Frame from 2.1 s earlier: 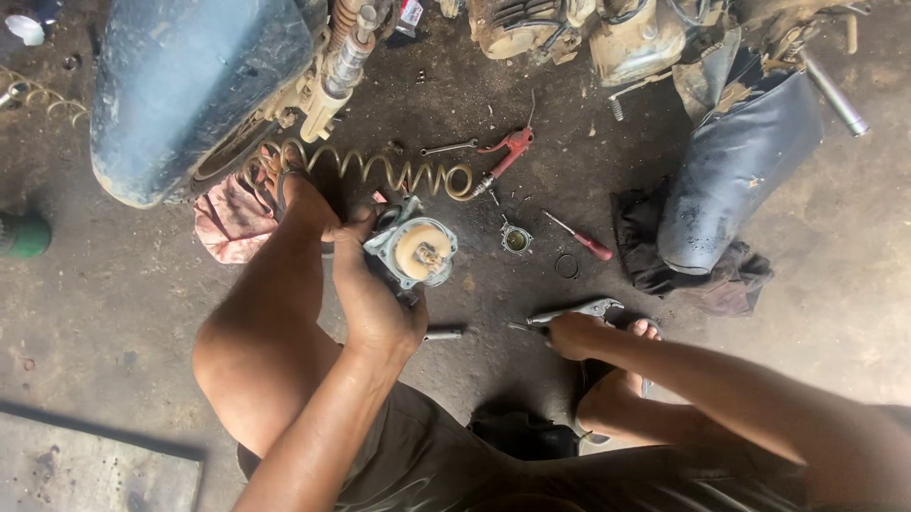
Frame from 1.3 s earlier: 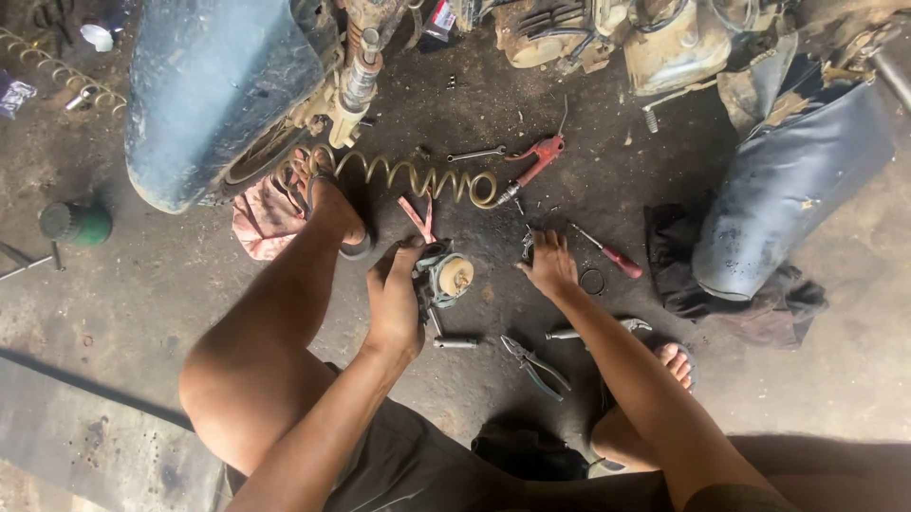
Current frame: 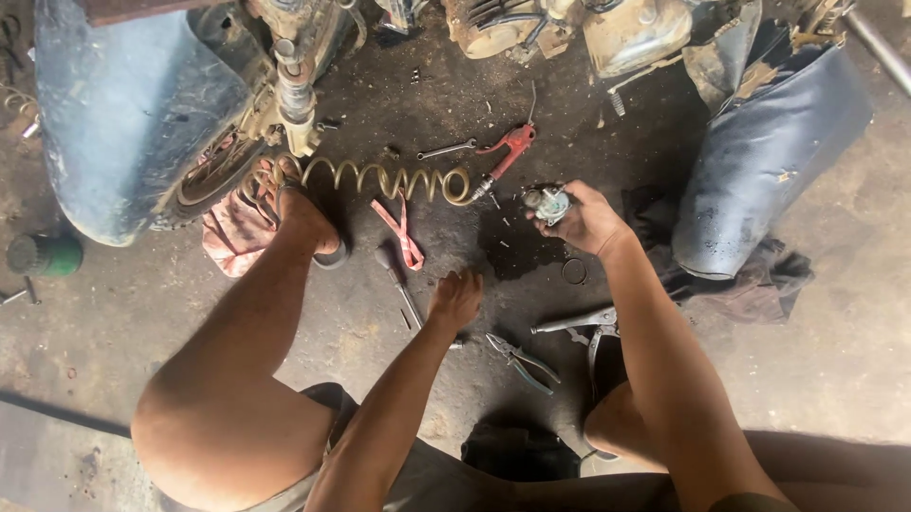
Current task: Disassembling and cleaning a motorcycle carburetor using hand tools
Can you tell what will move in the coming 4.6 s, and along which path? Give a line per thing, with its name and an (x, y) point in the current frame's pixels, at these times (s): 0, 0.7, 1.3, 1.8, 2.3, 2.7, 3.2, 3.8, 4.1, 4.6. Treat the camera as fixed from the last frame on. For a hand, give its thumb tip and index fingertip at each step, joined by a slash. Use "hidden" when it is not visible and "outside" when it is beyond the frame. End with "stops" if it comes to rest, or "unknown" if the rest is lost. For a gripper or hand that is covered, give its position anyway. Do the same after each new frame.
carburetor body with tan float: (463, 295) (460, 289) (484, 343) (481, 322) (474, 318) stops
metal carburetor float bowl: (548, 205) (569, 210) (563, 215) (560, 210) (443, 208) (352, 168) (245, 207) (245, 295) (241, 302) (259, 270)
red air blow gun with coiled hose: (512, 145) (512, 145) (512, 145) (512, 145) (511, 142) (515, 142) (484, 152) (428, 260) (429, 247) (434, 234)
left hand: (474, 300)/(471, 289) (454, 263)/(455, 282) (494, 309)/(485, 311) (483, 276)/(472, 284) (403, 197)/(432, 197) (363, 184)/(391, 181) (324, 173)/(348, 177) (304, 196)/(326, 206) (311, 197)/(330, 208) (358, 197)/(354, 202)
right hand: (556, 185)/(544, 190) (552, 197)/(548, 202) (535, 205)/(532, 209) (513, 205)/(521, 207) (478, 163)/(481, 170) (479, 157)/(519, 158) (460, 184)/(462, 183) (415, 325)/(416, 297) (418, 310)/(422, 276) (411, 305)/(422, 269)

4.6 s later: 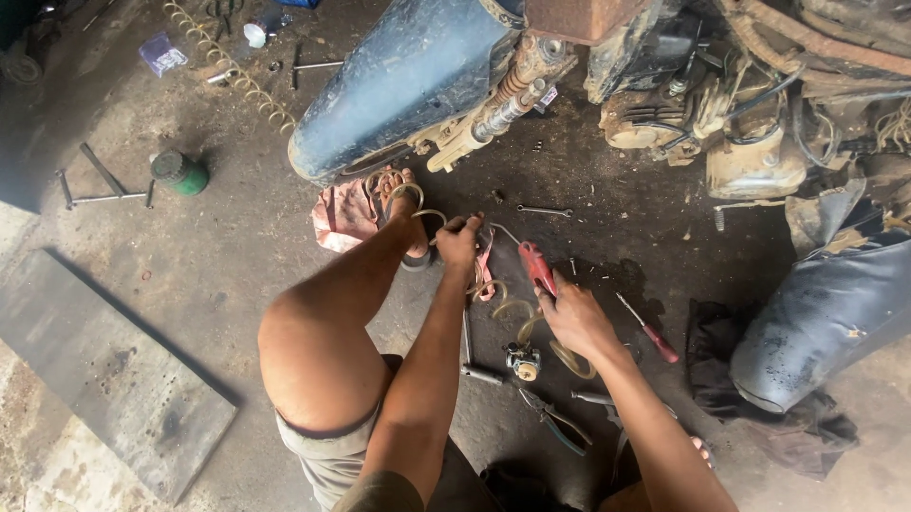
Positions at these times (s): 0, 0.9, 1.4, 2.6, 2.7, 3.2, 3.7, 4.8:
metal carburetor float bowl: (461, 223) (467, 226) (468, 224) (471, 232) (472, 232) (471, 225) (482, 208) (471, 219)
red air blow gun with coiled hose: (537, 267) (539, 268) (542, 266) (523, 280) (531, 270) (561, 246) (575, 240) (528, 269)
left hand: (479, 217)/(472, 220) (481, 219)/(476, 219) (482, 217)/(477, 219) (472, 206)/(471, 213) (472, 206)/(472, 213) (454, 195)/(471, 201) (468, 197)/(483, 193) (475, 201)/(467, 210)
right hand: (536, 303)/(545, 282) (544, 300)/(554, 280) (545, 297)/(555, 277) (530, 314)/(532, 298) (531, 306)/(539, 289) (554, 281)/(559, 274) (566, 263)/(569, 264) (538, 306)/(545, 281)

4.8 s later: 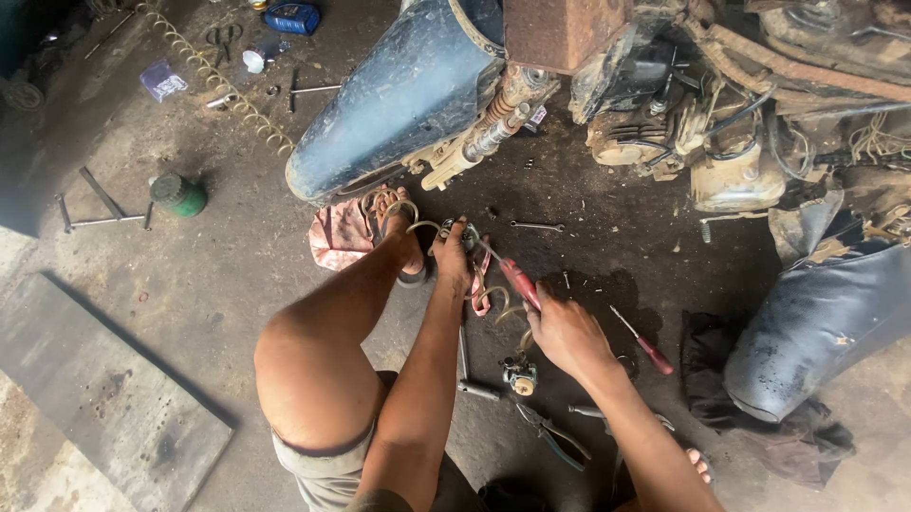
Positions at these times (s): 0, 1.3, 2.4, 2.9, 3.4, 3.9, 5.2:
metal carburetor float bowl: (464, 235) (468, 236) (472, 230) (479, 227) (492, 252) (507, 252) (604, 214)
red air blow gun with coiled hose: (520, 282) (517, 280) (516, 283) (545, 264) (562, 294) (520, 283) (594, 278)
left hand: (468, 217)/(460, 226) (486, 231)/(468, 230) (455, 215)/(448, 228) (471, 211)/(459, 214) (483, 221)/(510, 228) (482, 202)/(500, 220) (562, 207)/(570, 211)
right hand: (531, 318)/(537, 294) (530, 319)/(537, 294) (526, 327)/(533, 302) (538, 297)/(550, 293) (542, 299)/(537, 303) (499, 307)/(505, 307) (604, 235)/(677, 194)

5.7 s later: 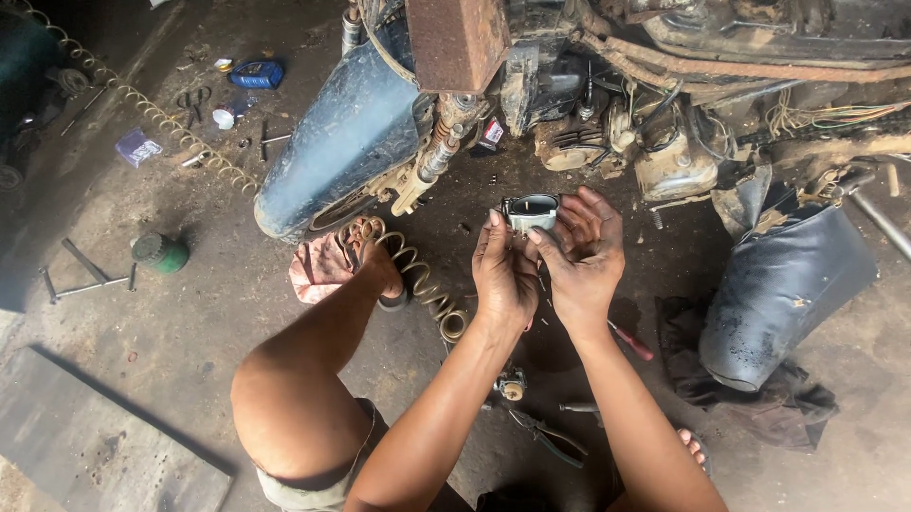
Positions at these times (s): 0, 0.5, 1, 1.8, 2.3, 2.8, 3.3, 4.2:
metal carburetor float bowl: (530, 213) (529, 215) (530, 221) (531, 224) (527, 228) (520, 237) (512, 233) (502, 263)
left hand: (496, 214)/(505, 217) (498, 217)/(508, 218) (514, 215)/(523, 216) (517, 216)/(525, 217) (509, 207)/(521, 209) (495, 211)/(511, 196) (490, 206)/(510, 193) (491, 243)/(497, 238)
right hand: (532, 230)/(586, 191) (523, 232)/(581, 195) (515, 238)/(576, 205) (516, 240)/(575, 209) (512, 247)/(569, 220) (514, 257)/(559, 232) (509, 257)/(540, 220) (719, 407)/(726, 415)

